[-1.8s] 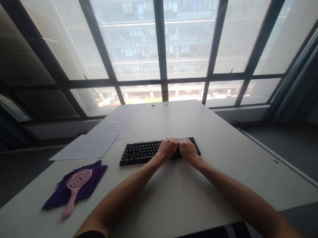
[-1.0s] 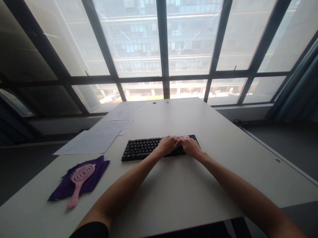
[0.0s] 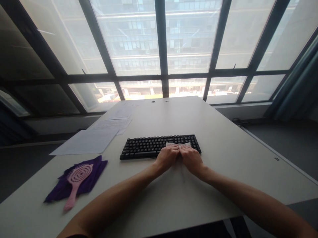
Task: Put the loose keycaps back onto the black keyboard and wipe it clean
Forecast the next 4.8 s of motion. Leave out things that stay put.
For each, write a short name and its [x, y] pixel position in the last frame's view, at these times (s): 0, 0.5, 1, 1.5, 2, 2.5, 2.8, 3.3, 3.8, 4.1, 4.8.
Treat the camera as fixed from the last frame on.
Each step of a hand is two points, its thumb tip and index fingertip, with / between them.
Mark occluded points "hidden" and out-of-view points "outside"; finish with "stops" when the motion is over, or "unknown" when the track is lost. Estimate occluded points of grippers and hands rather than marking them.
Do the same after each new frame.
white cleaning wipe: [178, 146] [179, 136] [179, 139] [179, 141] [184, 143] [186, 142] [188, 144] [188, 143] [189, 143] [189, 144] [188, 138]
left hand: [180, 152]/[184, 151] [180, 143]/[183, 140] [183, 153]/[182, 141] [182, 154]/[182, 142] [184, 154]/[186, 143] [187, 156]/[191, 147] [188, 157]/[190, 147] [188, 157]/[190, 146] [189, 159]/[193, 147] [189, 159]/[193, 148] [186, 141]/[190, 140]
right hand: [183, 153]/[178, 149] [183, 142]/[178, 140] [183, 144]/[178, 143] [183, 146]/[178, 143] [192, 144]/[183, 141] [190, 145]/[186, 145] [192, 147]/[191, 150] [192, 147]/[188, 147] [191, 151]/[189, 143] [190, 152]/[189, 144] [193, 139]/[188, 136]

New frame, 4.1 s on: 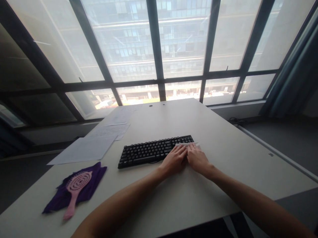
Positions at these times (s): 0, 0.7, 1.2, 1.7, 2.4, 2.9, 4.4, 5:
white cleaning wipe: [187, 145] [185, 139] [187, 138] [187, 138] [188, 142] [188, 144] stops
left hand: [188, 160]/[191, 149] [184, 143]/[188, 141] [189, 152]/[189, 141] [189, 152]/[190, 141] [190, 152]/[193, 147] [187, 152]/[192, 146] [184, 151]/[186, 151] [191, 154]/[194, 152]
right hand: [189, 153]/[187, 146] [191, 140]/[186, 138] [190, 142]/[186, 140] [190, 142]/[185, 140] [193, 148]/[188, 144] [192, 152]/[188, 144] [190, 151]/[187, 146] [192, 152]/[189, 147]

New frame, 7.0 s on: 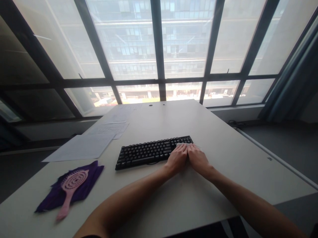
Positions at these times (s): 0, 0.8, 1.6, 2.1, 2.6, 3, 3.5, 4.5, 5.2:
white cleaning wipe: [186, 145] [187, 146] [191, 149] [197, 147] [204, 139] [211, 131] [216, 128] [203, 129] [203, 129]
black keyboard: [156, 152] [156, 152] [156, 152] [156, 152] [156, 152] [156, 152] [156, 152] [163, 151] [160, 153]
left hand: [186, 154]/[190, 147] [185, 154]/[189, 148] [187, 151]/[191, 150] [191, 155]/[194, 152] [191, 154]/[193, 149] [189, 155]/[192, 150] [190, 156]/[193, 149] [132, 158]/[129, 152] [86, 171]/[84, 167]
right hand: [191, 152]/[188, 146] [190, 153]/[186, 147] [195, 147]/[195, 141] [205, 140]/[204, 136] [200, 139]/[200, 137] [204, 131]/[207, 128] [205, 127]/[208, 125] [182, 137]/[182, 136] [159, 144]/[157, 139]

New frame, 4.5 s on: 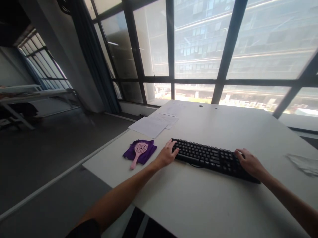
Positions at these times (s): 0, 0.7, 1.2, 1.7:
pink hairbrush: [139, 153] [139, 149] [175, 146] [195, 144]
left hand: [178, 149]/[176, 142] [148, 143]/[147, 139] [178, 133]/[176, 130] [178, 133]/[177, 133]
right hand: [235, 152]/[234, 150] [207, 148]/[205, 142] [178, 154]/[179, 143] [193, 147]/[191, 140]

